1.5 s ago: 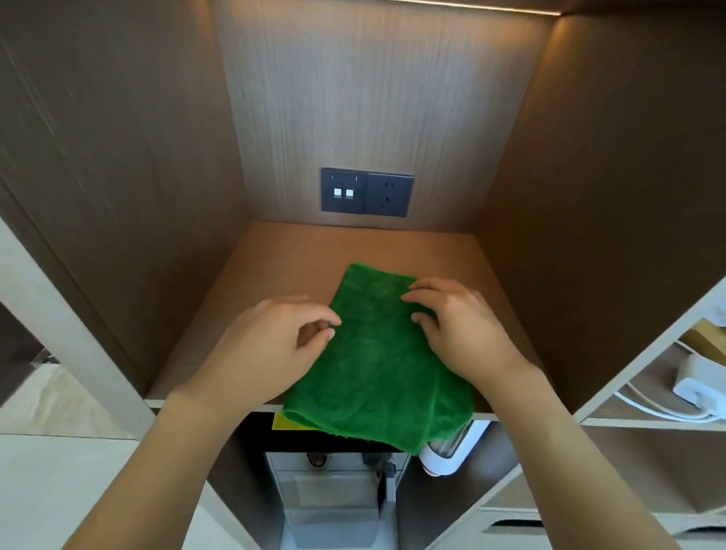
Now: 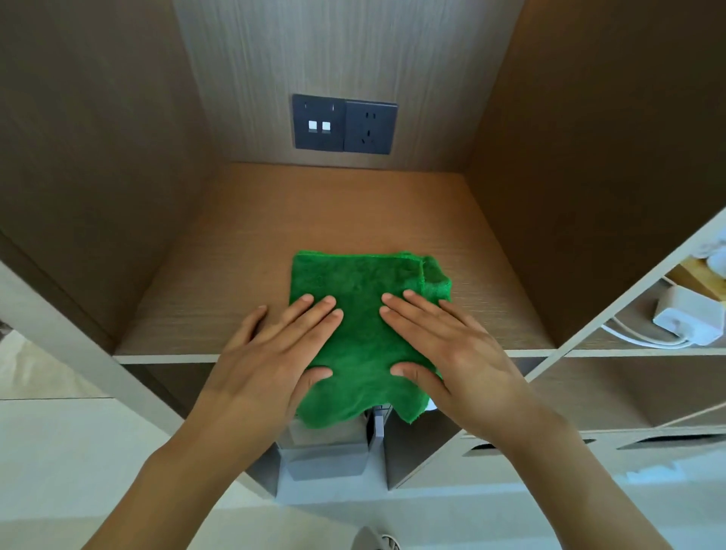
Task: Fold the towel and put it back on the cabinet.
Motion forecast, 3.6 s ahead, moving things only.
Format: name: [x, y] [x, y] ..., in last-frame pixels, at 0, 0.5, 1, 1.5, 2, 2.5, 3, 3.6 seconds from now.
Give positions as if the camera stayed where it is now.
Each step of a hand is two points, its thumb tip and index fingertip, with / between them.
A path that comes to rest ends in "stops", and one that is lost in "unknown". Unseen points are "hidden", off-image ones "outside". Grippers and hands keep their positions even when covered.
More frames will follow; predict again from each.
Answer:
green towel: [365, 335] [372, 346] [369, 278] [388, 245] [408, 206] [417, 202] [427, 184] [429, 178]
left hand: [329, 361]/[334, 312] [311, 318]/[314, 281] [348, 320]/[360, 294] [346, 267]/[370, 256] [376, 225]/[392, 211] [372, 230]/[387, 217] [391, 219]/[403, 194] [404, 222]/[405, 190]
right hand: [394, 359]/[386, 306] [427, 311]/[420, 286] [381, 319]/[372, 288] [397, 278]/[382, 259] [425, 230]/[411, 213] [427, 232]/[417, 220] [440, 218]/[433, 203] [438, 214]/[437, 195]

